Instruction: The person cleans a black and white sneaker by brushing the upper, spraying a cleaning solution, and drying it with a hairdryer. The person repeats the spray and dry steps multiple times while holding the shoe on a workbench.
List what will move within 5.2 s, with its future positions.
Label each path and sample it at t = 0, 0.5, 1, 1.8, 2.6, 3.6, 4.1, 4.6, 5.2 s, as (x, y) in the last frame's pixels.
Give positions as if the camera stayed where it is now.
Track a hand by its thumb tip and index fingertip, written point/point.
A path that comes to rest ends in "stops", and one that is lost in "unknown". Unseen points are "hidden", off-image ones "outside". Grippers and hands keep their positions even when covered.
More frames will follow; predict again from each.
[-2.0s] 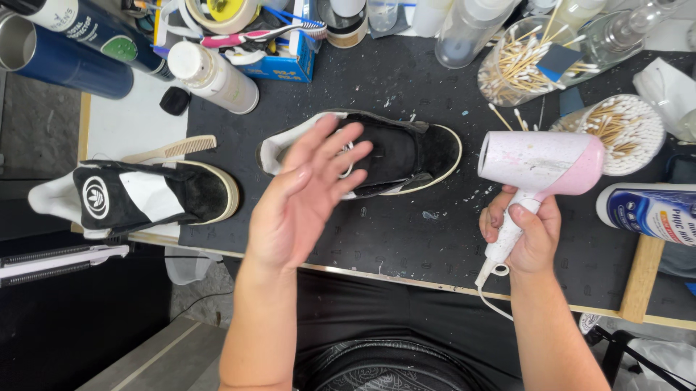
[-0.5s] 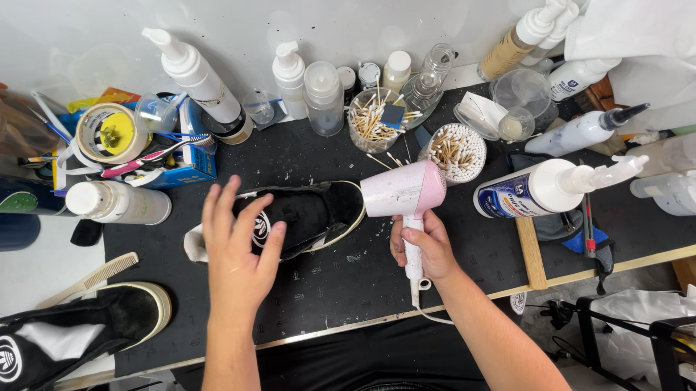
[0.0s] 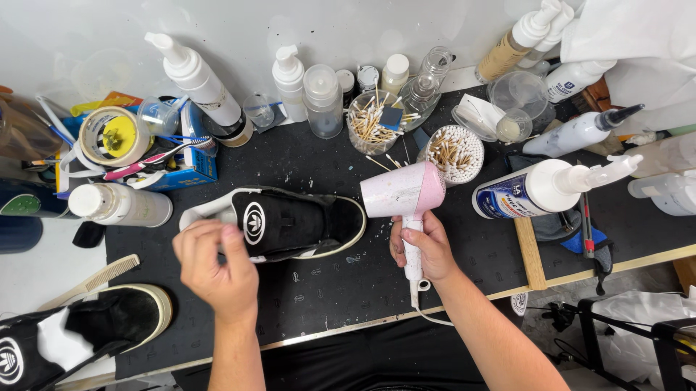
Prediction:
left hand: (233, 224)/(235, 230) (253, 220)/(226, 189) (223, 253)/(203, 236) (205, 246)/(177, 232) (210, 263)/(187, 246) (214, 264)/(193, 245) (210, 260)/(189, 245) (220, 268)/(197, 262) (224, 261)/(189, 245)

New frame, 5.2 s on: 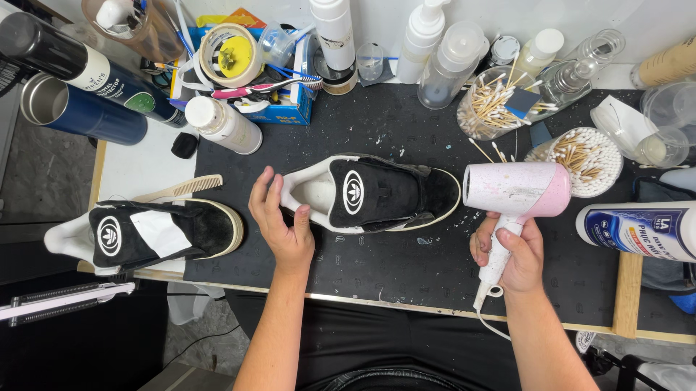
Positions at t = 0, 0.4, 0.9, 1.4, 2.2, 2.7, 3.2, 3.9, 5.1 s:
black and white sneaker: (370, 194) (370, 194) (371, 194) (366, 181) (368, 179) stops
left hand: (309, 203)/(281, 178) (326, 217)/(287, 182) (357, 235)/(295, 189) (345, 211)/(274, 174) (347, 226)/(276, 172) (347, 226)/(278, 172) (349, 222)/(295, 191) (355, 209)/(327, 184) (419, 185)/(385, 162)

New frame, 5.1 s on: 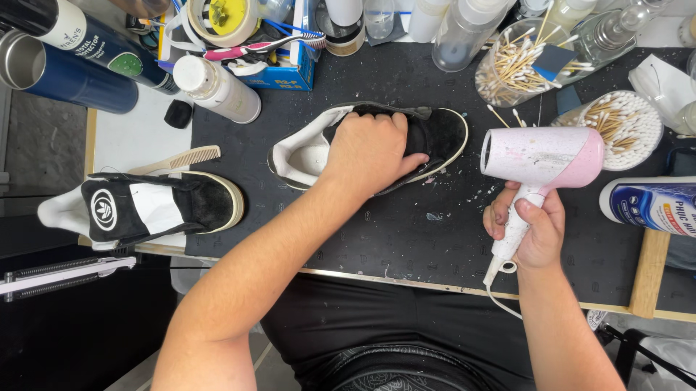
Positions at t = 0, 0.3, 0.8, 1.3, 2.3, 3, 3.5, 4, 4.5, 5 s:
black and white sneaker: (370, 148) (367, 150) (367, 153) (367, 153) (356, 157) (363, 157) stops
pink and white hair dryer: (539, 165) (538, 165) (536, 166) (534, 169) (534, 171) (497, 157) (524, 155) (492, 160) (524, 165) (511, 170)
left hand: (425, 159)/(389, 134) (422, 151)/(395, 136) (341, 118)/(330, 113) (311, 128)/(324, 122) (264, 170)/(255, 130) (271, 166)/(267, 135) (272, 165)/(266, 134) (276, 162)/(272, 132) (273, 164)/(270, 133) (271, 166)/(270, 134)
right hand: (524, 202)/(513, 186) (524, 204)/(512, 186) (521, 205)/(510, 192) (517, 208)/(508, 193) (516, 209)/(510, 197) (470, 193)/(479, 184) (501, 192)/(508, 183) (472, 201)/(473, 184) (494, 197)/(510, 177) (495, 213)/(489, 193)

